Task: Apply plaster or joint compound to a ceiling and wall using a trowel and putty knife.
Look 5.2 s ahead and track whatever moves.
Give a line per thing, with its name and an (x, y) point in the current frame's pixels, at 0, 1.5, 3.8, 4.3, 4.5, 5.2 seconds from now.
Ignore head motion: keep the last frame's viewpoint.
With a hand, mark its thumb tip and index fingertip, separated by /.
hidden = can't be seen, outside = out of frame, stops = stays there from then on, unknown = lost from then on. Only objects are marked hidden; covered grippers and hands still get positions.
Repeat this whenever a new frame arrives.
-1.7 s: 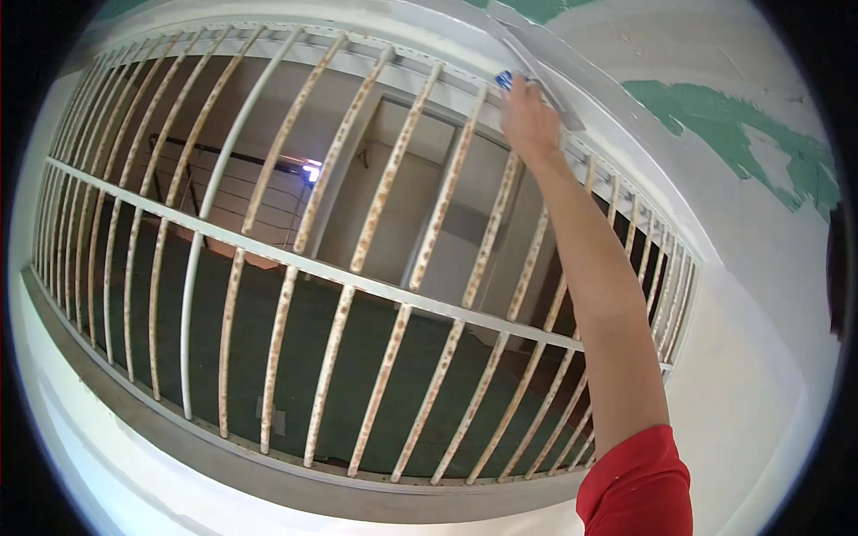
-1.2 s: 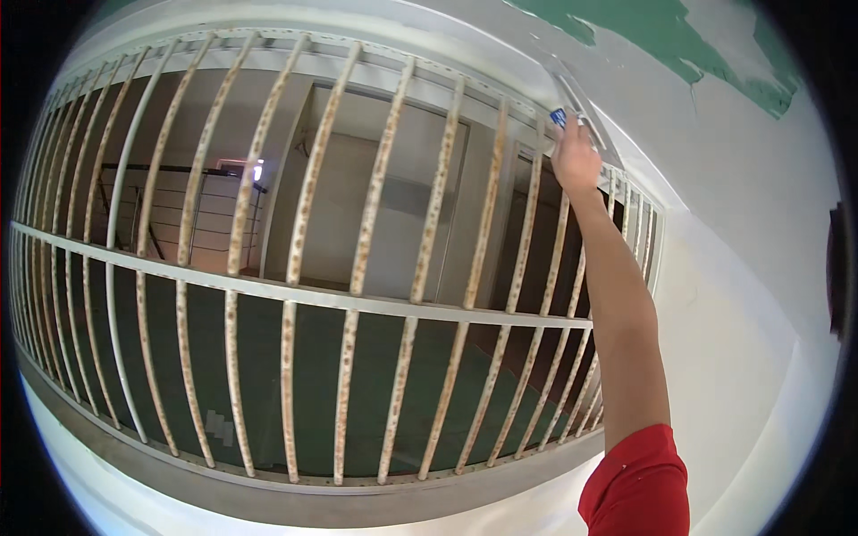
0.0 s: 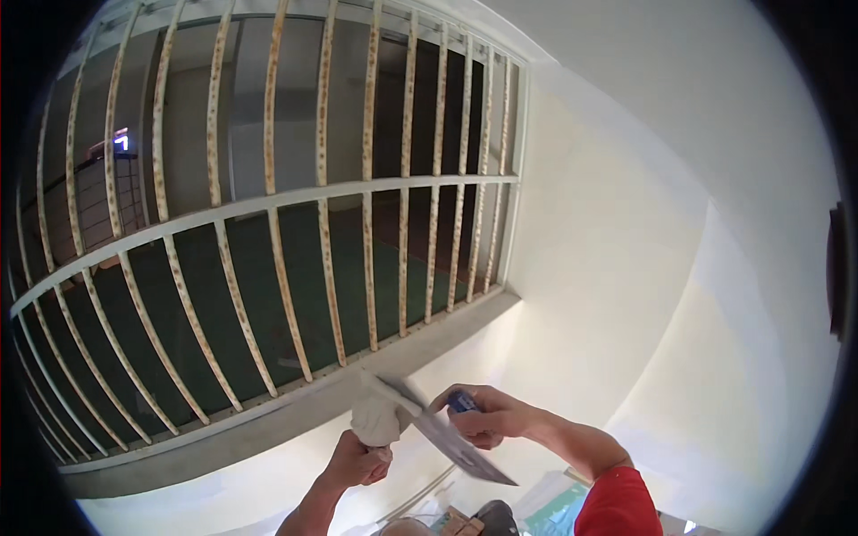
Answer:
rectangular trowel with blue handle: (445, 431) (435, 440) (363, 186) hidden hidden (485, 14)
metal putty knife: (377, 422) (321, 411) (159, 266) (162, 264) stops
left hand: (389, 459)/(385, 459) (306, 456)/(309, 431) (174, 290)/(175, 290) stops
right hand: (460, 424)/(441, 418) (428, 445)/(405, 434) (388, 167)/(389, 148) unknown

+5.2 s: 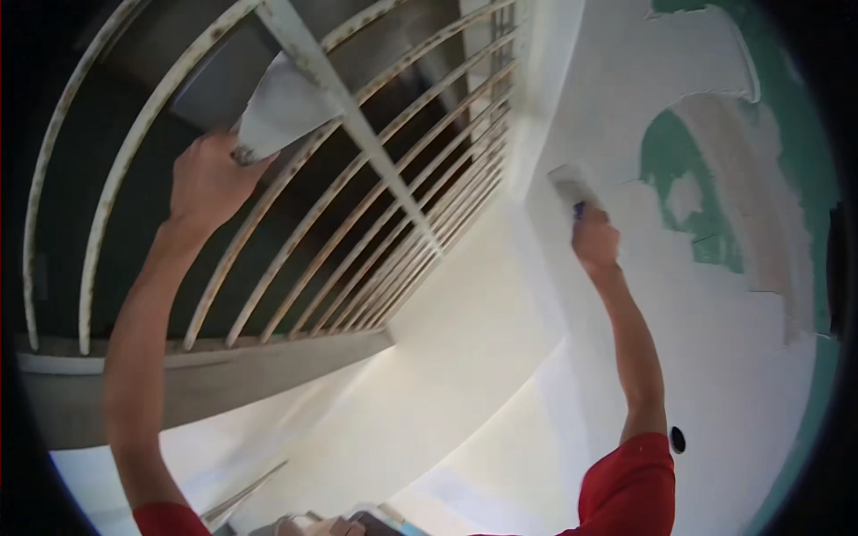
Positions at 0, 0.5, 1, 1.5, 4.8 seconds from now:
rectangular trowel with blue handle: (579, 208) (529, 261) (682, 92) (636, 35) (576, 121)
metal putty knife: (279, 114) (242, 117) (265, 115) (264, 107) hidden
right hand: (575, 215)/(580, 205) (532, 275)/(543, 260) (675, 124)/(698, 114) (632, 39)/(645, 36) (576, 130)/(581, 128)

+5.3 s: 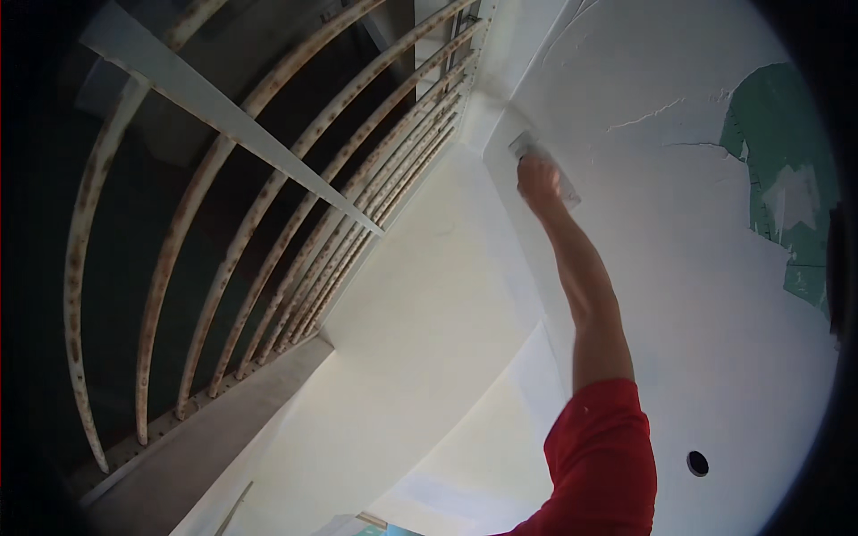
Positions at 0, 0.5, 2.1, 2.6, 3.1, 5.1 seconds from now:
rectangular trowel with blue handle: (542, 166) (608, 87) (586, 40) (532, 179) (725, 51) (571, 236)
right hand: (530, 171)/(529, 165) (616, 113)/(618, 103) (589, 58)/(589, 54) (528, 181)/(530, 173) (730, 86)/(748, 59) (594, 240)/(596, 226)

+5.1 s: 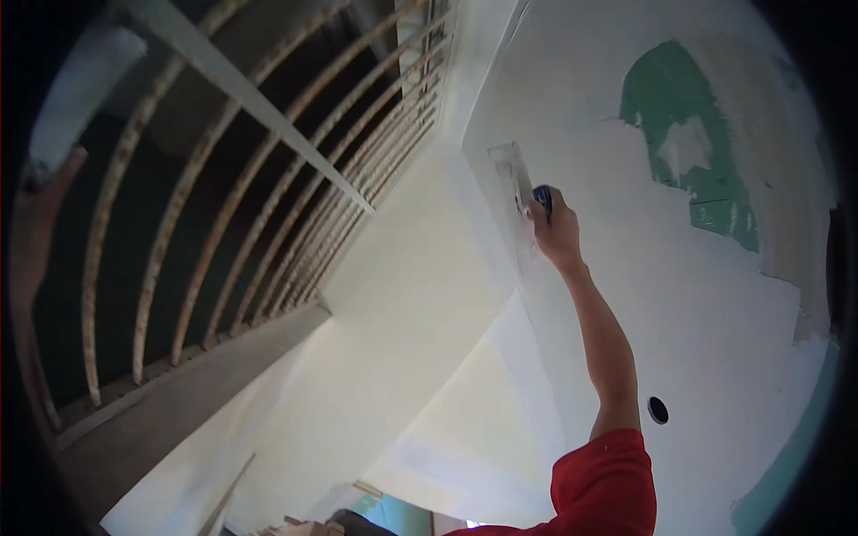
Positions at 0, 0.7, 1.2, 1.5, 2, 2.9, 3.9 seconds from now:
rectangular trowel with blue handle: (519, 204) outside hidden hidden outside (490, 56) (371, 248)
metal putty knife: (74, 105) (87, 113) (96, 117) (100, 117) (82, 126) hidden hidden
right hand: (536, 206)/(540, 196) outside unknown

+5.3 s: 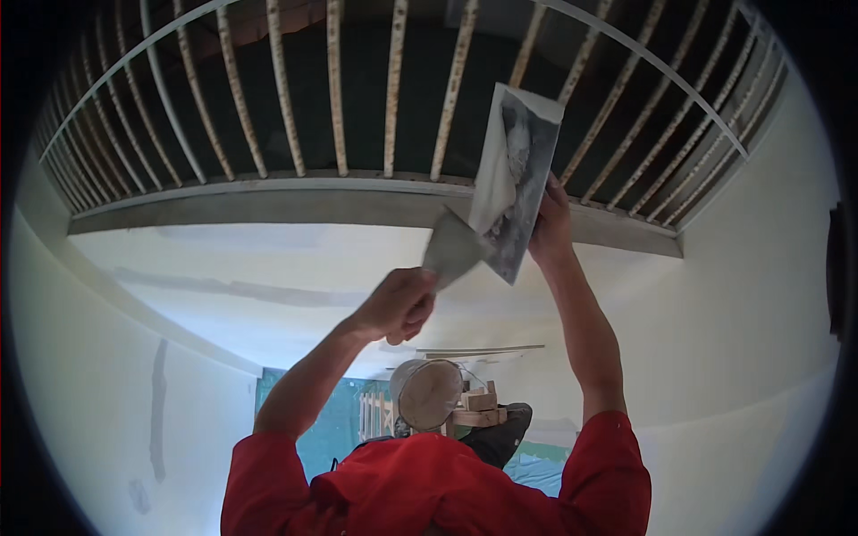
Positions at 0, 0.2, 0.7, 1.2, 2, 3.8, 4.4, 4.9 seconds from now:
rectangular trowel with blue handle: (515, 180) (514, 202) (500, 232) (519, 216) hidden hidden hidden hidden
metal putty knife: (450, 255) (476, 198) (478, 188) (424, 132) (342, 95) (284, 208) (307, 201) (357, 194)
left hand: (429, 266)/(418, 303) (453, 224)/(442, 264) (459, 213)/(446, 250) (411, 156)/(405, 157) (338, 123)/(342, 140) (285, 221)/(295, 240) (316, 231)/(317, 253) (361, 232)/(362, 249)
right hand: (521, 192)/(518, 175) (528, 199)/(522, 183) (521, 214)/(511, 206) (544, 202)/(525, 197) unknown

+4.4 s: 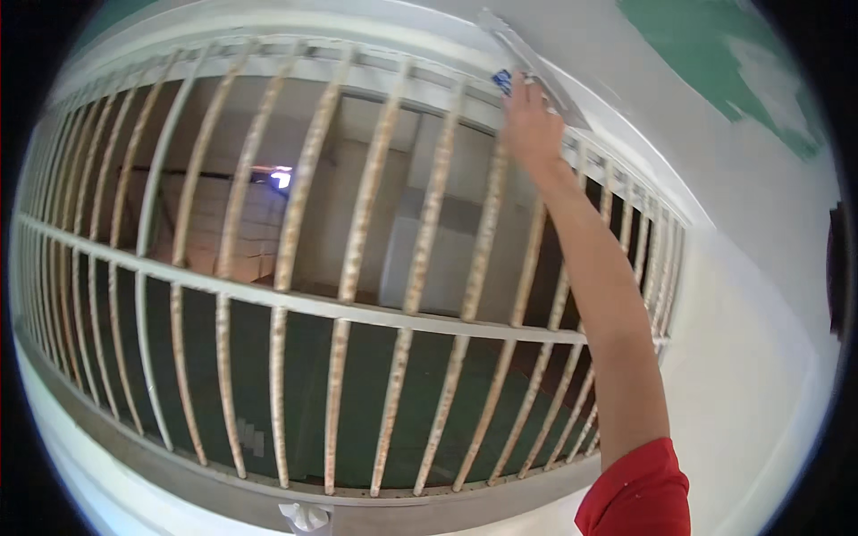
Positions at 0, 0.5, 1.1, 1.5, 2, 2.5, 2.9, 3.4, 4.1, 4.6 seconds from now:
rectangular trowel with blue handle: (531, 75) (642, 158) (619, 393) (619, 525) outside outside outside outside outside outside
metal putty knife: (308, 520) (358, 517) (477, 503) (580, 497) outside outside outside outside outside outside
left hand: outside outside (477, 523)/outside (566, 512)/(552, 535) outside outside outside outside outside outside
right hand: (510, 97)/(519, 70) (623, 174)/(635, 154) (634, 392)/(636, 380) (629, 516)/(617, 510) outside outside outside outside outside outside

